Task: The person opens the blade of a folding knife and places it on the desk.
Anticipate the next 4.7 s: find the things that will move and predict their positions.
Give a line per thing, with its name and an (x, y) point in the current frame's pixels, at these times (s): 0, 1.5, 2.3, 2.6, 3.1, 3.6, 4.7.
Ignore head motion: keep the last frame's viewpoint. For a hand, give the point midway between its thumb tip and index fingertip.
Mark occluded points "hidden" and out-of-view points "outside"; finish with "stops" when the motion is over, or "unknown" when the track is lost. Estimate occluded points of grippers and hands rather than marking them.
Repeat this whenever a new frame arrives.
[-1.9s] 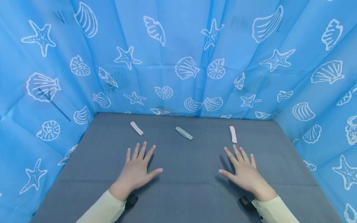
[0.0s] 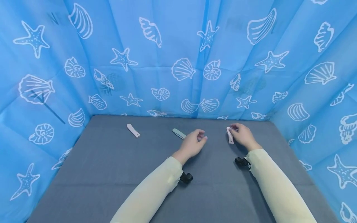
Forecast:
pink folding knife: (230, 135) (229, 138) (227, 140) stops
left hand: (209, 134) (228, 138) (228, 141) (227, 141) (225, 140) (226, 141) (223, 135)
right hand: (234, 128) (233, 135) (230, 138) (230, 139) (227, 140) (227, 139) (231, 135)

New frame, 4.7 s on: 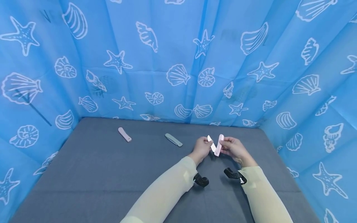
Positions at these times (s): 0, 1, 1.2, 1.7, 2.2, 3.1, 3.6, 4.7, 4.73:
left hand: (215, 141) (208, 137) (207, 137) (208, 141) (206, 140) (205, 137) (208, 142) (208, 145) (208, 145)
right hand: (223, 141) (229, 138) (230, 138) (232, 140) (231, 141) (236, 138) (237, 140) (240, 145) (240, 145)

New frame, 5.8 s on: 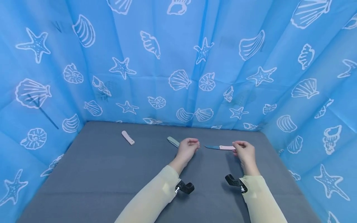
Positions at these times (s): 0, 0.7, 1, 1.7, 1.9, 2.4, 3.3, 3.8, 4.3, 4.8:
left hand: (202, 142) (180, 135) (174, 136) (170, 139) (170, 139) (170, 139) (173, 140) (175, 138) (177, 139) (180, 142)
right hand: (237, 143) (210, 138) (199, 137) (186, 140) (185, 142) (184, 146) (184, 148) (183, 147) (182, 147) (184, 141)

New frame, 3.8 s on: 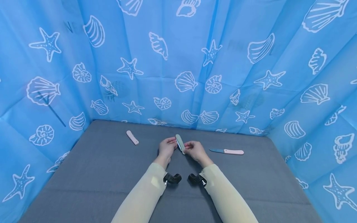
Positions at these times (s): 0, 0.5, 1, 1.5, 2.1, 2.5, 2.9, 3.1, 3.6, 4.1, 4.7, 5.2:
green folding knife: (181, 144) (181, 144) (183, 148) (183, 152) (183, 153) (183, 152) (183, 153) (183, 154) (183, 154) (184, 153) (185, 158) (183, 151)
left hand: (180, 140) (182, 141) (184, 144) (185, 145) (185, 148) (183, 147) (184, 145) (184, 147) (181, 145) (177, 143) (177, 148) (174, 143)
right hand: (187, 149) (187, 149) (188, 143) (188, 145) (188, 146) (189, 146) (188, 147) (189, 147) (191, 145) (196, 144) (195, 148) (198, 144)

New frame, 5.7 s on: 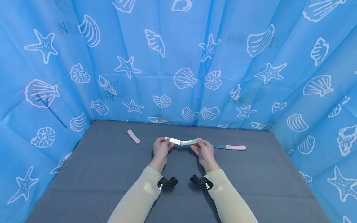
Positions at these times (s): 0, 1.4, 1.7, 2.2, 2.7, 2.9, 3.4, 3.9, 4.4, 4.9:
left hand: (172, 139) (172, 142) (171, 144) (169, 143) (166, 143) (160, 141) (138, 132) (132, 129) (132, 129) (135, 133)
right hand: (201, 139) (200, 142) (200, 142) (201, 143) (202, 141) (201, 139) (179, 134) (158, 137) (148, 140) (147, 142)

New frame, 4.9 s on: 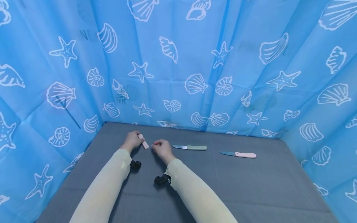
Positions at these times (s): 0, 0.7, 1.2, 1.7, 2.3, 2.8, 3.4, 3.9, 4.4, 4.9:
pink folding knife: (143, 141) (147, 146) (148, 147) (150, 150) (149, 150) (147, 149) (149, 151) (149, 142) (147, 141) (145, 142)
left hand: (145, 136) (147, 141) (150, 139) (154, 141) (152, 141) (144, 137) (144, 141) (137, 138) (134, 139) (131, 139)
right hand: (156, 146) (153, 150) (154, 150) (156, 144) (156, 145) (163, 142) (165, 142) (167, 141) (166, 142) (163, 143)

